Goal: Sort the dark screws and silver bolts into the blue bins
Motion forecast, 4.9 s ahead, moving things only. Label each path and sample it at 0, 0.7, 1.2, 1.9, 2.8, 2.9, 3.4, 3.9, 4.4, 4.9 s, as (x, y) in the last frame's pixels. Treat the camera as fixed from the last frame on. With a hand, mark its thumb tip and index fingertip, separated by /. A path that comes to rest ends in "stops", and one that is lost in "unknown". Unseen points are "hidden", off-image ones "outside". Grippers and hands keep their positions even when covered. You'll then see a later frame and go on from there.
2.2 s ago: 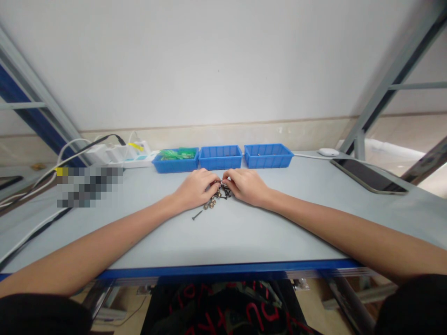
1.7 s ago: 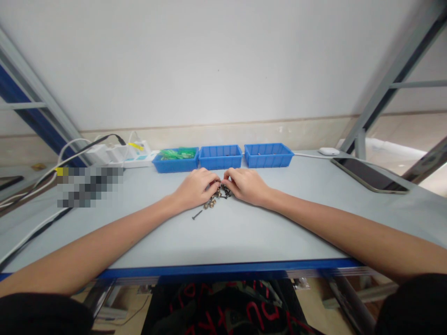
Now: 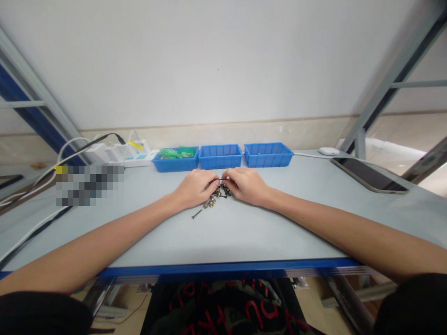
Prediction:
right hand: (224, 181)/(224, 180) (221, 184)/(223, 179) (224, 181)/(223, 180) (272, 145)/(267, 143) (263, 150)/(266, 157) (262, 149)/(268, 158) (261, 148)/(267, 158) (258, 151)/(264, 160) (272, 150)/(275, 155) (272, 156)/(278, 161)

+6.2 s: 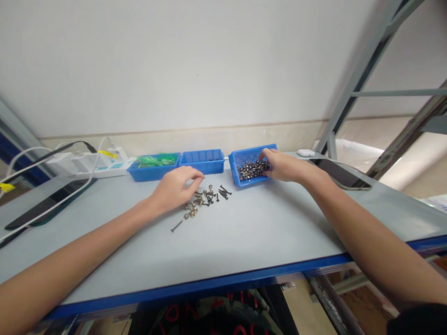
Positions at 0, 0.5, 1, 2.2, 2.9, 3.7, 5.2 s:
blue bin of silver bolts: (254, 166) (256, 169) (252, 165) (255, 163) (255, 163) (256, 164) (261, 157)
silver bolt: hidden hidden (276, 186) (276, 186) (290, 197) hidden hidden
left hand: (201, 179)/(203, 180) (235, 169)/(232, 170) (230, 165)/(228, 165) (270, 194)/(275, 197) (286, 193)/(286, 197) (255, 150)/(256, 148) (243, 170)/(248, 173)
right hand: (267, 173)/(260, 162) (272, 168)/(263, 160) (269, 155)/(266, 154) (266, 156)/(263, 157) (264, 156)/(260, 159) (269, 158)/(270, 151) (280, 142)/(272, 133)

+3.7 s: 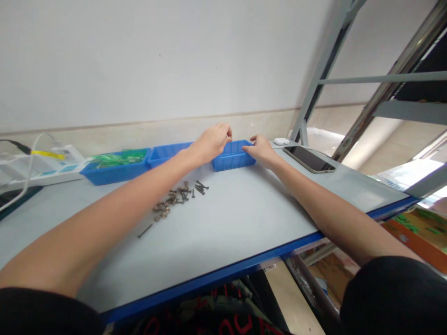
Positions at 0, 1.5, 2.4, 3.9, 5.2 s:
blue bin of silver bolts: (234, 155) (236, 148) (228, 146) (238, 160) (235, 157)
left hand: (230, 141)/(231, 139) (219, 163)/(224, 166) (213, 137)/(212, 134) (212, 171)/(209, 167) unknown
right hand: (246, 148)/(246, 142) (253, 131)/(245, 122) (242, 153)/(239, 150) (262, 145)/(262, 138) (260, 144)/(259, 137)

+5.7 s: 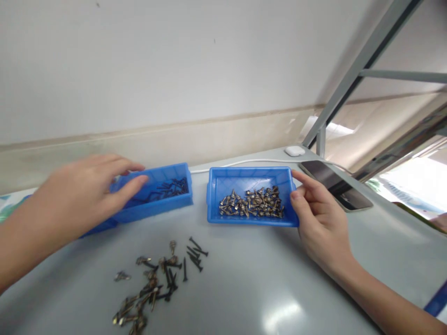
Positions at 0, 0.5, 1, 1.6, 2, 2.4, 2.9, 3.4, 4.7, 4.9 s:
blue bin of silver bolts: (251, 196) (255, 181) (255, 195) stops
pile of mixed screws and bolts: (157, 282) (157, 282) (167, 310) outside hidden hidden hidden hidden hidden hidden
left hand: (146, 177)/(143, 175) outside/(142, 299) (188, 299)/(188, 247) (145, 269)/(166, 251) (148, 269)/(167, 255) (148, 277)/(156, 265) (158, 310)/(151, 301) (160, 314)/(152, 305) (153, 301)/(152, 289) (154, 302)/(154, 290)
right hand: (292, 191)/(290, 173) (283, 170)/(279, 170) (197, 264)/(191, 243) (184, 259)/(182, 250) (181, 264)/(176, 249) (182, 264)/(178, 249) (163, 323)/(160, 299) (160, 327)/(161, 300) (166, 309)/(170, 288) (168, 308)/(169, 288)

